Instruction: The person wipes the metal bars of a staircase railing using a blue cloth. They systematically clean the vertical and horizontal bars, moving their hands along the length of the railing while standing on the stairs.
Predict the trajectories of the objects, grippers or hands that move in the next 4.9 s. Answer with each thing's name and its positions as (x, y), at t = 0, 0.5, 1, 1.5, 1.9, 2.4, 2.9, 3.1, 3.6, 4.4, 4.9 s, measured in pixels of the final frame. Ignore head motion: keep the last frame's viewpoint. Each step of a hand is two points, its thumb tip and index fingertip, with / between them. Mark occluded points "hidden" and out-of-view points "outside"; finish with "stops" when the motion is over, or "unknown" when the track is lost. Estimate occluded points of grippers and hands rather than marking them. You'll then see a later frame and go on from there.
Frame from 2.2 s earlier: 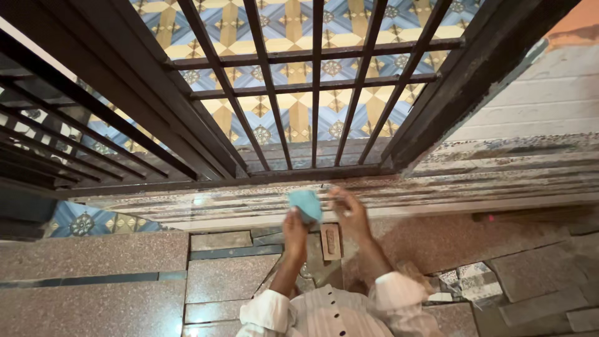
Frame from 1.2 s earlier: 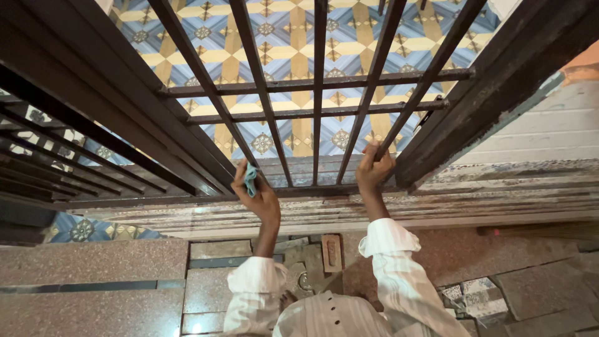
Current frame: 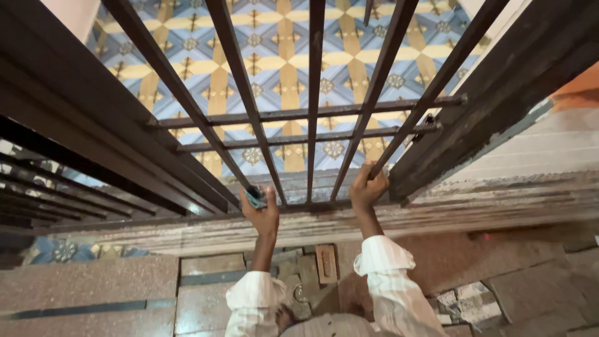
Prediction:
blue cloth: (256, 197) (239, 176) (234, 176) (233, 177) (237, 181) (242, 186) (243, 186) (243, 185) (242, 185) (252, 191) (231, 168)
left hand: (269, 187)/(260, 187) (248, 151)/(247, 171) (257, 156)/(244, 182) (259, 160)/(242, 184) (258, 162)/(245, 186) (261, 169)/(250, 191) (262, 169)/(251, 190) (261, 169)/(251, 191) (262, 168)/(250, 190) (261, 177)/(257, 193) (248, 151)/(241, 166)

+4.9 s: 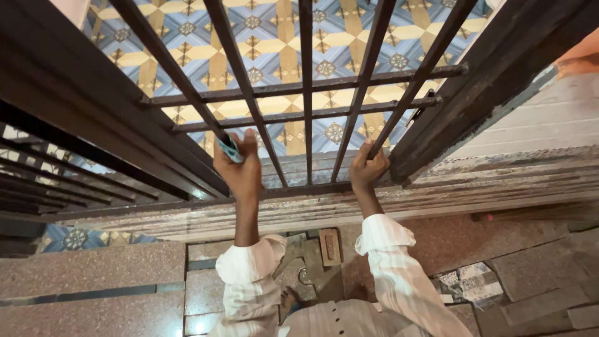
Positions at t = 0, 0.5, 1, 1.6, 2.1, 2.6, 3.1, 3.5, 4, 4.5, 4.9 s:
blue cloth: (230, 149) (252, 174) (232, 145) (245, 168) (253, 193) (280, 180) (268, 144) (267, 143) (266, 148) (276, 170) (282, 173)
left hand: (247, 131)/(240, 147) (263, 159)/(257, 176) (250, 135)/(240, 140) (250, 156)/(251, 162) (253, 191)/(253, 179) (278, 180)/(279, 166) (278, 132)/(283, 135) (294, 131)/(274, 154) (292, 137)/(274, 158) (296, 160)/(283, 178) (295, 164)/(284, 180)

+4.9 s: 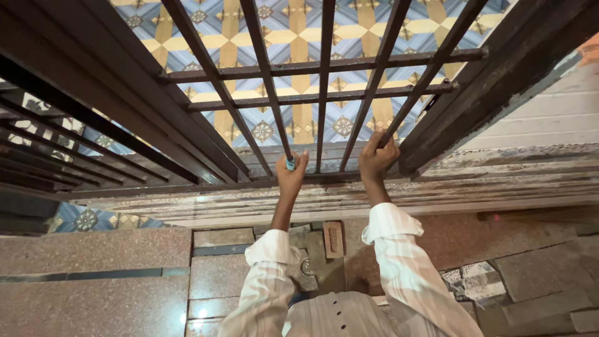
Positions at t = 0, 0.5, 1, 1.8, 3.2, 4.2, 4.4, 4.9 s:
blue cloth: (291, 163) (289, 146) (284, 140) (295, 169) (327, 117) (320, 146) (318, 155) (319, 158)
left hand: (305, 154)/(293, 169) (309, 136)/(297, 151) (304, 124)/(292, 148) (298, 173)/(291, 162) (332, 118)/(336, 107) (320, 143)/(327, 154) (320, 153)/(326, 160) (324, 155)/(328, 152)

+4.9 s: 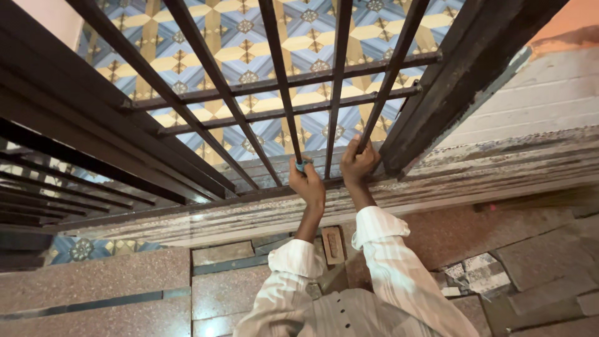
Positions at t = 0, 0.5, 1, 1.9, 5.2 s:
blue cloth: (301, 166) (297, 136) (304, 174) (344, 136) (334, 123)
left hand: (307, 163)/(310, 159) (303, 134)/(303, 125) (307, 178)/(301, 165) (343, 144)/(327, 114) (344, 117)/(330, 118)

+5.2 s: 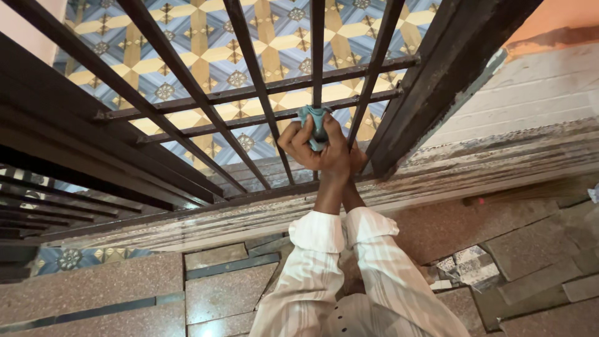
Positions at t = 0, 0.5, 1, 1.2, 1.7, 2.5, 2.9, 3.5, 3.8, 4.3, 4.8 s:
blue cloth: (315, 124) (312, 126) (317, 146) (317, 161) (316, 156) (321, 132) (320, 152) (315, 176) (317, 182) (311, 214) (324, 226)
left hand: (326, 117)/(311, 120) (323, 120)/(310, 122) (319, 144)/(315, 140) (318, 162)/(315, 157) (321, 158)/(316, 151) (320, 133)/(320, 127) (320, 151)/(320, 148) (315, 176)/(316, 171) (316, 185)/(317, 179) (300, 206)/(311, 199) (316, 223)/(326, 209)

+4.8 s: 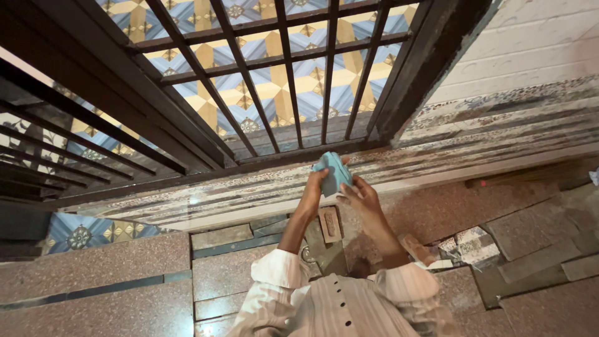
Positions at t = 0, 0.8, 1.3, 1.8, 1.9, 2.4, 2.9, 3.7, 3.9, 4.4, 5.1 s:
blue cloth: (332, 173) (369, 113) (362, 86) (360, 83) (365, 64) (365, 62) (359, 60) (364, 62) (363, 61) (360, 63) (354, 102)
left hand: (324, 168)/(334, 160) (244, 115)/(250, 123) (243, 125)/(249, 131) (236, 123)/(241, 128) (235, 123)/(241, 130) (236, 123)/(243, 134) (237, 121)/(243, 128) stops
right hand: (343, 184)/(342, 178) (366, 117)/(375, 109) (352, 106)/(363, 82) (348, 108)/(357, 78) (352, 97)/(362, 63) (347, 99)/(366, 63) (341, 92)/(364, 50) (339, 89)/(357, 52) (341, 91)/(374, 46) (341, 92)/(367, 49) (334, 109)/(345, 92)

